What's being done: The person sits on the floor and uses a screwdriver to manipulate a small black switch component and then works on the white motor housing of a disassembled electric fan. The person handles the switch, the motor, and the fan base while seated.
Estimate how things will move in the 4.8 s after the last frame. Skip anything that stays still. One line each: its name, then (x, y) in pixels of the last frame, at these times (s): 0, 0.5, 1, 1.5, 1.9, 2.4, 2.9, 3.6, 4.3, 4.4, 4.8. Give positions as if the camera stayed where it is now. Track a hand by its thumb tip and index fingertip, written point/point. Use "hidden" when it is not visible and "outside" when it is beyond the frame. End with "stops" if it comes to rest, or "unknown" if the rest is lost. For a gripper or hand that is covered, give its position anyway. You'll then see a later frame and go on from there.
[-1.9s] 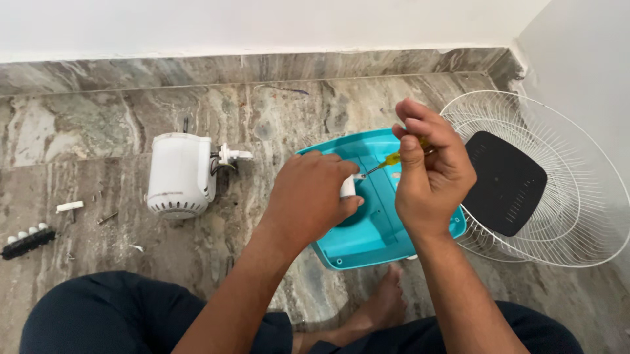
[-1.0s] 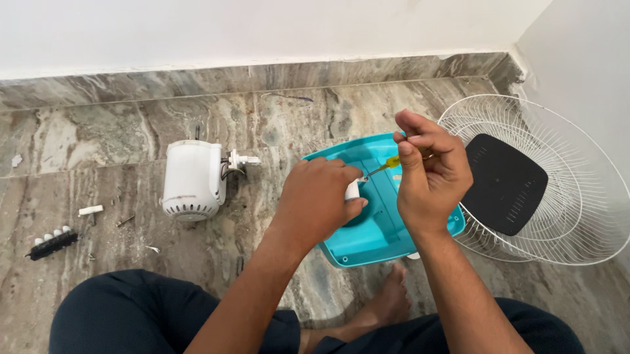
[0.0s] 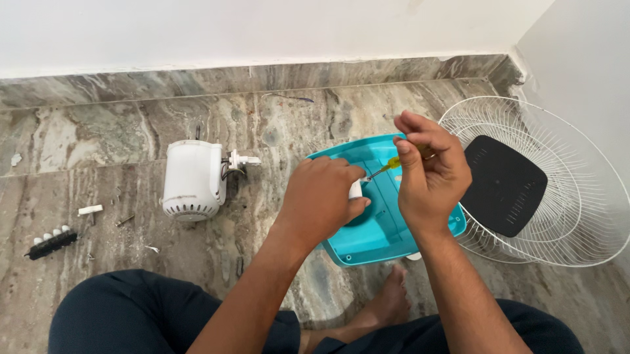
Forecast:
yellow-handled screwdriver: (395, 161) (387, 153) (389, 150) (387, 152) (383, 150) stops
right hand: (401, 141)/(411, 130) (392, 138)/(409, 111) (405, 136)/(413, 105) (394, 137)/(408, 112) (396, 140)/(399, 112) (397, 141)/(404, 113) (390, 145)/(401, 107) (393, 143)/(405, 103) (395, 140)/(404, 107) (394, 141)/(402, 107) (383, 146)/(399, 112)

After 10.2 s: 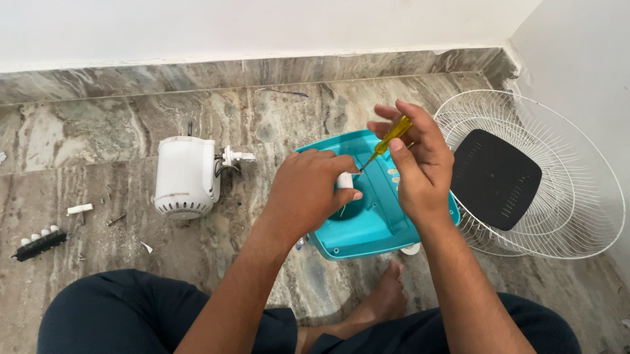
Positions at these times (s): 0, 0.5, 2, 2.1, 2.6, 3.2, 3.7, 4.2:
right hand: (391, 143)/(400, 107) (386, 140)/(406, 107) (384, 141)/(401, 105) (382, 140)/(402, 104) (374, 143)/(399, 113) (373, 144)/(389, 109) (368, 146)/(391, 110) (377, 143)/(392, 105)

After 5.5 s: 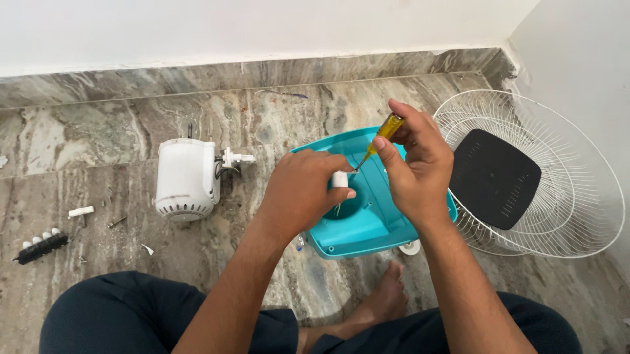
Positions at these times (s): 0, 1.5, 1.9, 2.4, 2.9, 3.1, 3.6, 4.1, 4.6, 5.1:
right hand: (375, 142)/(391, 104) (381, 141)/(395, 107) (378, 140)/(399, 111) (376, 144)/(395, 107) (379, 144)/(399, 109) (383, 141)/(400, 105) (381, 141)/(400, 108) (381, 141)/(400, 107) (381, 143)/(399, 109) (386, 144)/(405, 109)

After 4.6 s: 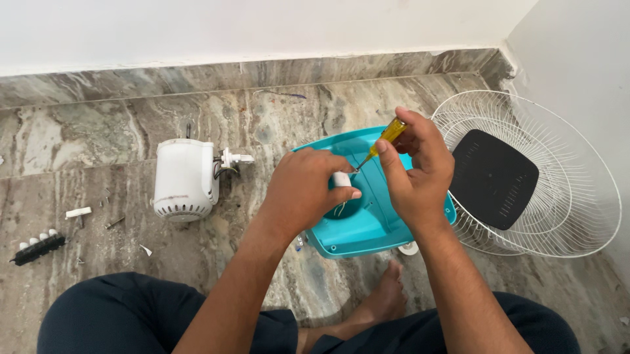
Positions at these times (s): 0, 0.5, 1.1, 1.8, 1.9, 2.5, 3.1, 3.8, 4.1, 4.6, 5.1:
yellow-handled screwdriver: (379, 146) (380, 146) (379, 146) (381, 145) (382, 144) (417, 146) (378, 163) (382, 165) (380, 165) (379, 167) (376, 185)
teal plastic fan base: (370, 192) (371, 192) (371, 192) (372, 192) (372, 192) (372, 193) (372, 193) (373, 194) (373, 194) (372, 197) (375, 205)
small white capacitor: (341, 180) (341, 180) (340, 180) (341, 180) (342, 181) (342, 181) (342, 181) (342, 182) (342, 182) (339, 185) (343, 199)
left hand: (358, 199)/(350, 174) (356, 197)/(351, 173) (357, 198)/(351, 175) (357, 199)/(352, 174) (357, 200)/(352, 175) (359, 199)/(354, 175) (357, 200)/(352, 178) (356, 202)/(352, 174) (358, 201)/(351, 178) (354, 204)/(351, 177) (357, 216)/(353, 185)
right hand: (381, 143)/(399, 109) (385, 144)/(405, 110) (388, 144)/(407, 108) (385, 141)/(406, 102) (389, 143)/(408, 101) (404, 156)/(419, 108) (355, 180)/(366, 115) (363, 180)/(377, 112) (357, 180)/(373, 114) (358, 180)/(372, 115) (359, 192)/(364, 134)

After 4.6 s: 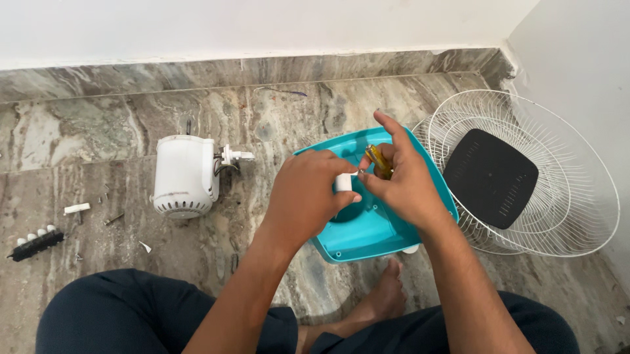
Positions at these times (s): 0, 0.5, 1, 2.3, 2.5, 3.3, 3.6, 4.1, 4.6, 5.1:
yellow-handled screwdriver: (382, 165) (379, 183) (371, 197) (346, 170) (341, 172) (332, 210) (310, 224) (241, 234) (72, 241) (90, 229)
teal plastic fan base: (373, 195) (377, 203) (372, 217) (335, 168) (331, 171) stops
small white capacitor: (343, 183) (346, 196) (337, 208) (319, 162) (315, 164) (249, 228) (241, 227) (214, 216) hidden hidden
small metal screw: (360, 173) hidden hidden (332, 170) (329, 173) hidden hidden (210, 226) (35, 259) hidden
left hand: (358, 202)/(354, 175) (360, 213)/(357, 182) (351, 232)/(343, 199) (319, 181)/(326, 167) (317, 188)/(322, 170) (260, 235)/(250, 214) (248, 237)/(238, 220) (205, 229)/(208, 219) (24, 267)/(29, 259) (33, 267)/(23, 251)
right hand: (361, 178)/(376, 112) (362, 190)/(368, 132) (354, 208)/(355, 150) (335, 175)/(340, 145) (330, 176)/(335, 152) (315, 215)/(317, 194) (291, 227)/(296, 208) (211, 226)/(222, 209) (43, 257)/(46, 234) (85, 242)/(77, 229)

